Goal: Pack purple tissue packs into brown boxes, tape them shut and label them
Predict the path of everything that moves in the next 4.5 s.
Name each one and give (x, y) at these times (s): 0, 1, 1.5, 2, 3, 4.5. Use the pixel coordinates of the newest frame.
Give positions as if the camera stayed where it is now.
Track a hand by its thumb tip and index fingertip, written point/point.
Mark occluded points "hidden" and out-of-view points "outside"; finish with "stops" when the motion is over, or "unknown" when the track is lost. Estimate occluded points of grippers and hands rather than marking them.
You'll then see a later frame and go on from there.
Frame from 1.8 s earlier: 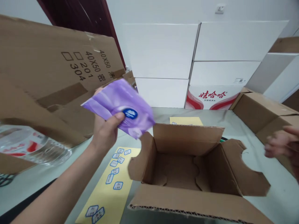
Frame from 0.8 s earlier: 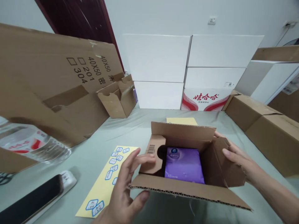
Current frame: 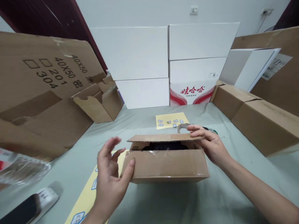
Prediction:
small brown cardboard box: (167, 159) (161, 158) (158, 158) (154, 162) (170, 163) hidden
clear tape roll: (185, 128) (185, 128) (185, 128) (185, 128) (185, 128) (194, 128)
right hand: (194, 138)/(192, 138) (204, 174)/(202, 165) (201, 166)/(203, 169) (202, 166)/(204, 170) (187, 118)/(184, 119) (207, 128)/(201, 135)

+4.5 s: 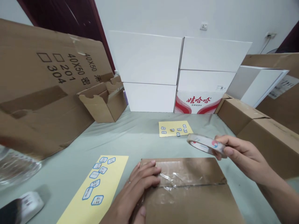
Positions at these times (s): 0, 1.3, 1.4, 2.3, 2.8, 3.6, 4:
clear tape roll: (206, 144) (203, 191) (203, 198) (211, 177) (207, 193) (209, 191) (205, 191)
right hand: (223, 148)/(214, 154) outside/(215, 207) outside/(219, 219) (236, 197)/(229, 192) (237, 211)/(225, 207) (236, 204)/(227, 205) (226, 204)/(218, 203)

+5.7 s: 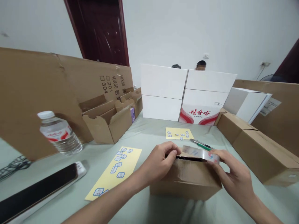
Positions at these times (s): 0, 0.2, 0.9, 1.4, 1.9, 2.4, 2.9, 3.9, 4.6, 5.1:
clear tape roll: (201, 154) (202, 156) (202, 163) (202, 168) (202, 170) (199, 165) (197, 169) (194, 165) (196, 163) (198, 159)
left hand: (176, 150)/(179, 157) (178, 153)/(180, 159) (200, 172)/(201, 174) (200, 175)/(192, 172) (197, 178)/(191, 173) (186, 172)/(189, 171) (185, 167)/(186, 172) (180, 166)/(184, 167) (183, 156)/(190, 155) (177, 139)/(177, 144)
right hand: (214, 159)/(209, 157) (214, 161)/(210, 158) (204, 162)/(200, 160) (202, 164)/(197, 162) (202, 166)/(197, 164) (200, 166)/(197, 166) (200, 169)/(196, 166) (199, 169)/(199, 171) (202, 163)/(198, 165) (216, 167)/(209, 151)

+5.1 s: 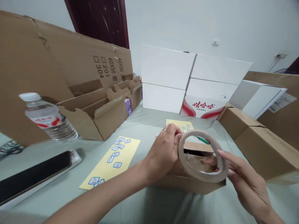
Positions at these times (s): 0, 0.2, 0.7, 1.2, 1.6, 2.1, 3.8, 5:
clear tape roll: (203, 156) (200, 155) (196, 149) (200, 151) (197, 150) (193, 151) (210, 149) (207, 152)
green utility knife: (204, 140) (204, 140) (204, 140) (204, 140) (204, 140) hidden hidden (192, 137)
left hand: (181, 133)/(180, 139) (176, 136)/(176, 142) (170, 141)/(171, 147) (168, 145)/(168, 150) (169, 149)/(169, 153) (168, 148)/(168, 154) (200, 150)/(203, 145) (195, 151)/(197, 146)
right hand: (223, 167)/(216, 149) (220, 162)/(209, 149) (212, 153)/(207, 156) (216, 148)/(208, 147) (204, 147)/(199, 140) (191, 148)/(192, 144) unknown

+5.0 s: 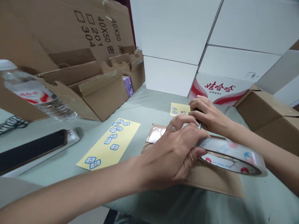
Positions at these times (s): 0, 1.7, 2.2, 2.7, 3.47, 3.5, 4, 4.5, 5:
small brown cardboard box: (194, 162) (194, 162) (194, 162) (194, 162) (194, 162) (194, 162) (194, 162) (190, 162) (161, 183)
clear tape roll: (229, 156) (227, 113) (214, 127) stops
large yellow label sheet: (110, 144) (110, 144) (114, 148) (110, 152) (114, 173) (114, 173) (112, 151) (111, 148) (111, 148)
blue-bordered white label sticker: (108, 140) (108, 140) (108, 140) (106, 149) (94, 187) (93, 188) outside (211, 209) (208, 170)
left hand: (205, 150)/(208, 140) (149, 102)/(155, 100) (118, 146)/(105, 139) (107, 154)/(112, 148) (92, 192)/(106, 181) (92, 192)/(105, 182) (99, 151)/(102, 144) (142, 149)/(155, 128) outside/(99, 201)
right hand: (193, 115)/(189, 119) (227, 113)/(228, 118) unknown

